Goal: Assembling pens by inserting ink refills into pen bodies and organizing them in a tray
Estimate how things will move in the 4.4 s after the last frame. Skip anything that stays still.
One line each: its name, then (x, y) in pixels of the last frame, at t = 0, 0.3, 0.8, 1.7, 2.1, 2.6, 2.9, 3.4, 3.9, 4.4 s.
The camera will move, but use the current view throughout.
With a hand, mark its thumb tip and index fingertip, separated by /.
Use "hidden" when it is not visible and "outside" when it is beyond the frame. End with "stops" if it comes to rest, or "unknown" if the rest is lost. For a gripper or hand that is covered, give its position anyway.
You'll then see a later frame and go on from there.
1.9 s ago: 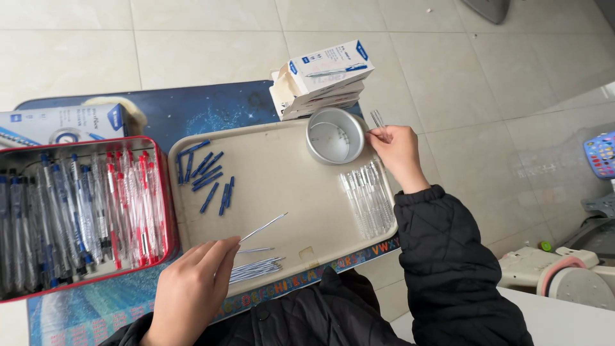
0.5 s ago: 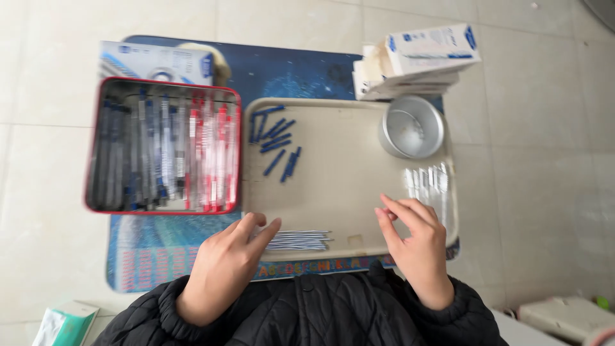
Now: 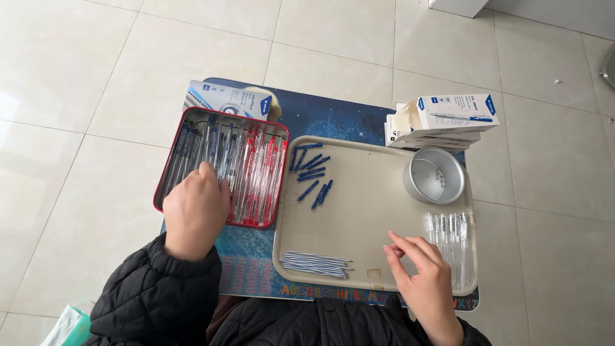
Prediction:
clear pen barrel: hidden (228, 157) (353, 261) (369, 255) (366, 246) (376, 240) (393, 238) (436, 234) (433, 283) (504, 192)
blue pen top with clip: hidden (227, 113) (322, 247) (338, 250) (318, 233) (301, 185) stops
thin ink refill: hidden hidden hidden hidden (350, 240) (365, 236) (363, 240) (351, 239) (368, 261) (342, 236)
left hand: (223, 182)/(208, 190) (236, 191)/(231, 191) (362, 282)/(357, 282) (341, 251)/(343, 242) (317, 222)/(314, 231) (309, 200)/(312, 194) (349, 255)/(357, 232) (336, 244)/(341, 240) (341, 262)/(354, 256) (324, 245)/(328, 235)
right hand: (388, 251)/(388, 235) (387, 251)/(384, 236) (364, 261)/(357, 256) (365, 260)/(363, 245) (368, 253)/(366, 242) (379, 244)/(378, 238) (386, 243)/(374, 241) (437, 237)/(430, 229) (393, 261)/(392, 261) (475, 190)/(473, 195)

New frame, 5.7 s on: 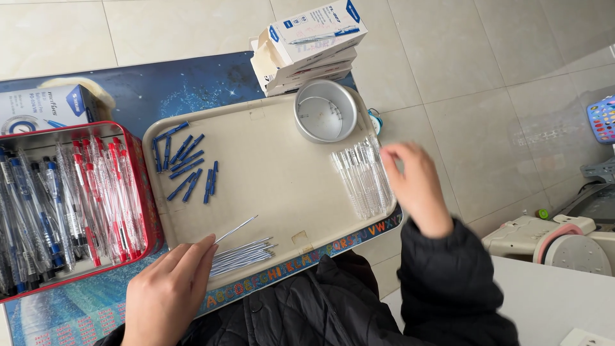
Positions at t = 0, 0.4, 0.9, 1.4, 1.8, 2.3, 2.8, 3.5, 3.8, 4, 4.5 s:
thin ink refill: (229, 234) (223, 232) (226, 232) (222, 233) (216, 228) hidden hidden hidden hidden hidden hidden
left hand: (213, 250)/(212, 240) (206, 250)/(204, 241) (209, 247)/(209, 238) (206, 249)/(204, 239) (202, 243)/(199, 237) (212, 218)/(206, 227) (210, 266)/(218, 250) (33, 226)/(31, 233) (42, 233)/(36, 235) (18, 234)/(14, 240) (31, 216)/(30, 242)
right hand: (381, 154)/(380, 151) (358, 127)/(363, 127) (366, 109)/(367, 108) (361, 102)/(358, 101) (398, 139)/(396, 137) (287, 239)/(286, 230) (264, 238)/(256, 234) (268, 236)/(261, 232) stops

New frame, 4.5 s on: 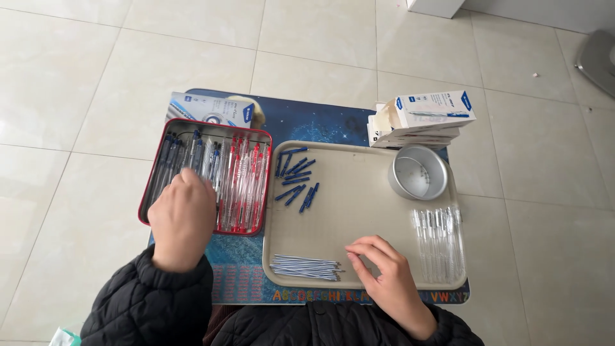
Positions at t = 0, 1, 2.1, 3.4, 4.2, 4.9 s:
clear pen barrel: (192, 164) (353, 279) (356, 256) (438, 187) (454, 241) hidden
blue pen top with clip: (197, 140) (332, 281) (290, 188) hidden hidden hidden
thin ink refill: hidden hidden (334, 249) (317, 235) (309, 252) hidden
left hand: (201, 177)/(193, 194) (324, 290)/(327, 280) (282, 220)/(296, 207) (294, 251)/(302, 232) (280, 256)/(299, 241) (208, 185)/(192, 191)
right hand: (352, 255)/(347, 251) (354, 289)/(355, 271) (357, 259)/(353, 255) (422, 190)/(422, 184) (445, 240)/(454, 233) (365, 247)/(365, 236)

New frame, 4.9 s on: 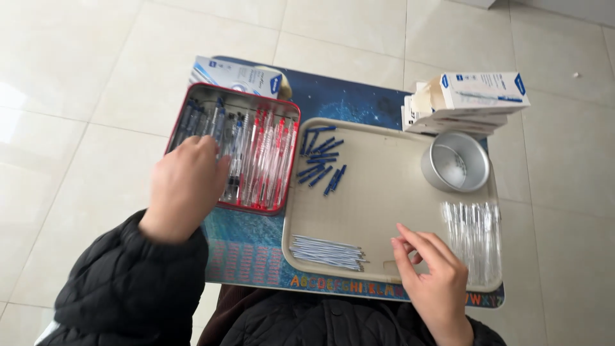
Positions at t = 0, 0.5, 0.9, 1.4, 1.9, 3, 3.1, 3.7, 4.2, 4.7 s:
clear pen barrel: hidden (217, 128) (378, 261) (385, 259) (382, 256) (406, 230) (406, 230) (471, 233) (500, 256) hidden
blue pen top with clip: hidden (222, 108) (366, 254) (359, 250) (357, 249) hidden hidden hidden hidden hidden
thin ink refill: hidden hidden hidden hidden hidden (379, 227) (370, 227) (349, 229) (336, 237) hidden
left hand: (229, 160)/(212, 165) (231, 154)/(220, 153) (376, 269)/(362, 264) (356, 258)/(352, 249) (352, 254)/(350, 250) (348, 217)/(354, 195) (359, 242)/(366, 216) (323, 234)/(335, 222) (301, 236)/(323, 226) (312, 241)/(323, 227)
right hand: (398, 241)/(398, 229) (394, 244)/(393, 232) (381, 264)/(382, 241) (380, 267)/(383, 249) (376, 264)/(380, 248) (409, 230)/(397, 230) (408, 233)/(394, 231) (459, 233)/(463, 225) (491, 226)/(492, 233) (485, 231)/(493, 240)

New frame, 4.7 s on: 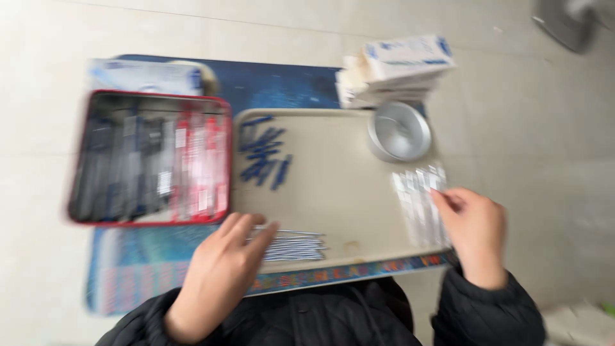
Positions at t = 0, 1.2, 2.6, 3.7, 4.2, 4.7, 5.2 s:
clear pen barrel: hidden (315, 256) (355, 223) (383, 213) (433, 135) (421, 207) hidden
blue pen top with clip: hidden (294, 256) (258, 162) hidden hidden hidden hidden
thin ink refill: hidden hidden (332, 218) (317, 224) (291, 212) (290, 225) hidden
left hand: (264, 242)/(273, 226) (318, 260)/(321, 254) (257, 180)/(259, 183) (292, 238)/(304, 241) (274, 223)/(276, 212) (257, 236)/(275, 220) (246, 254)/(277, 227)
right hand: (433, 195)/(442, 201) (315, 261)/(314, 238) (352, 228)/(349, 218) (355, 221)/(350, 211) (424, 153)/(420, 149) (413, 206)/(416, 206) (399, 204)/(404, 198)

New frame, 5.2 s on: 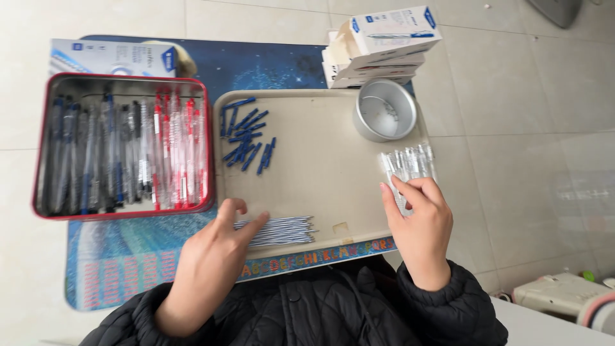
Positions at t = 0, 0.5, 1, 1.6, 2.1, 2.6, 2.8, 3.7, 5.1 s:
clear pen barrel: hidden hidden (110, 138) (326, 222) (319, 226) (318, 225) (315, 224) (335, 208) (421, 184)
blue pen top with clip: hidden hidden (107, 104) (305, 221) (287, 226) (288, 227) (285, 224) hidden hidden
thin ink refill: hidden hidden hidden hidden hidden hidden hidden (310, 212) (273, 217)
left hand: (231, 245)/(263, 217) (101, 175)/(109, 175) (109, 164)/(108, 172) (317, 247)/(305, 215) (283, 232)/(282, 225) (284, 237)/(284, 228) (280, 231)/(278, 227) (273, 202)/(284, 177) (226, 237)/(244, 204)
right hand: (385, 188)/(390, 181) (356, 197)/(355, 190) (341, 201)/(339, 194) (320, 226)/(315, 205) (321, 233)/(319, 215) (319, 234)/(316, 219) (315, 232)/(314, 218) (334, 201)/(327, 197) (409, 180)/(405, 163)

